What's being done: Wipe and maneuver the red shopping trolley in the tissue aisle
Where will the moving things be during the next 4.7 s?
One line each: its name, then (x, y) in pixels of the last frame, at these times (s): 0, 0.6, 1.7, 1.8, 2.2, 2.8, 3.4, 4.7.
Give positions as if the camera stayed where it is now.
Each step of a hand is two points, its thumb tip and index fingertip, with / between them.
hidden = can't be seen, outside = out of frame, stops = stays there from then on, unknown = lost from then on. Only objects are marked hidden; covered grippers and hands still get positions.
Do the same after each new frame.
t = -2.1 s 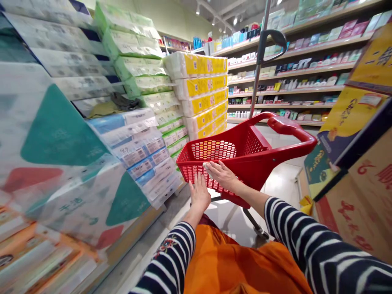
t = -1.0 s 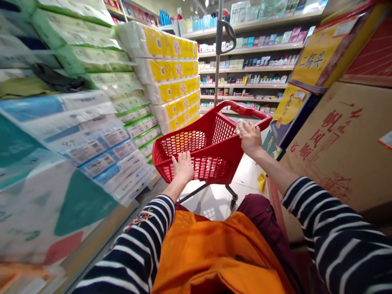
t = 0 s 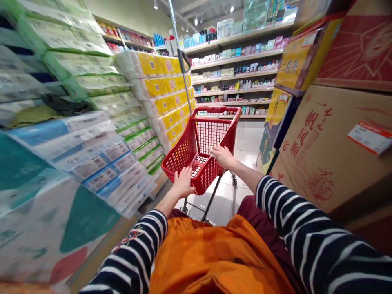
red shopping trolley: (202, 152) (204, 154) (194, 155) (194, 155) (195, 153) (198, 152) stops
small white wipe: (212, 151) (217, 156) (215, 162) (215, 162) (194, 171) (192, 166) (190, 165) (195, 166)
left hand: (196, 186)/(193, 167) (196, 182)/(195, 165) (195, 186)/(192, 170) (194, 187)/(192, 170) (192, 187)/(191, 170) (186, 185)/(183, 170) (186, 184)/(188, 168) unknown
right hand: (217, 157)/(207, 152) (224, 165)/(216, 160) (215, 168)/(210, 163) (218, 166)/(214, 164) (200, 173)/(196, 167) (196, 172)/(191, 164) (191, 173)/(187, 166) (200, 172)/(194, 165)

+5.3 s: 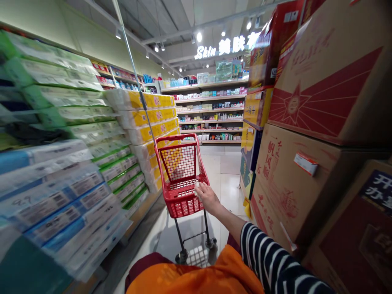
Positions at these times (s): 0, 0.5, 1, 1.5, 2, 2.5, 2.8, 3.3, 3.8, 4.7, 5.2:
small white wipe: (197, 188) (191, 187) (197, 184) (197, 186) (179, 193) (179, 194) (198, 187) (195, 188) (190, 191) (159, 201) (172, 213)
right hand: (200, 198)/(195, 189) (194, 194)/(188, 185) (201, 192)/(196, 184) (201, 194)/(196, 184) (184, 203)/(177, 194) (186, 201)/(180, 196) (203, 193)/(198, 185) (199, 196)/(194, 189) (193, 195)/(190, 191) (171, 210)/(162, 208) (178, 216)/(170, 209)

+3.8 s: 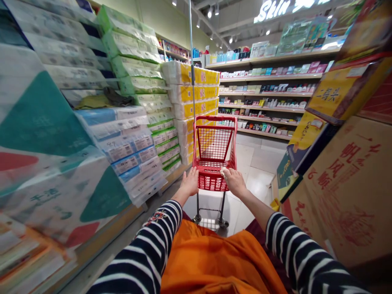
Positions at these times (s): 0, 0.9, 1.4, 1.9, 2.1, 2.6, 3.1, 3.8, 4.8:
small white wipe: (222, 171) (194, 171) (203, 185) (200, 190) (203, 186) hidden hidden hidden (219, 172)
left hand: (195, 187)/(199, 170) (189, 197)/(189, 181) (199, 188)/(197, 179) (204, 187)/(207, 191) (203, 182)/(209, 186) (202, 196)/(203, 181) (206, 198)/(209, 182) (217, 198)/(221, 184) (208, 194)/(210, 178)
right hand: (225, 176)/(223, 172) (202, 182)/(195, 178) (208, 190)/(202, 181) (206, 202)/(201, 190) (211, 193)/(203, 187) (210, 195)/(204, 192) (216, 190)/(210, 184) (227, 195)/(221, 188) (221, 181)/(216, 173)

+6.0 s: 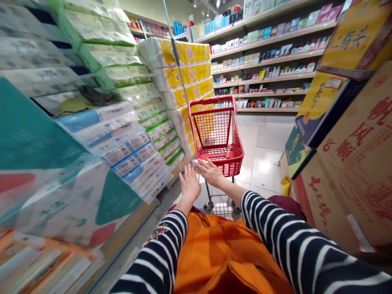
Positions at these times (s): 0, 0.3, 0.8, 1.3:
left hand: (195, 182)/(193, 167) (200, 185)/(198, 169) (212, 184)/(211, 168) (214, 179)/(213, 162)
right hand: (201, 172)/(193, 168) (213, 183)/(206, 180) (218, 182)/(212, 178) (233, 175)/(226, 169)

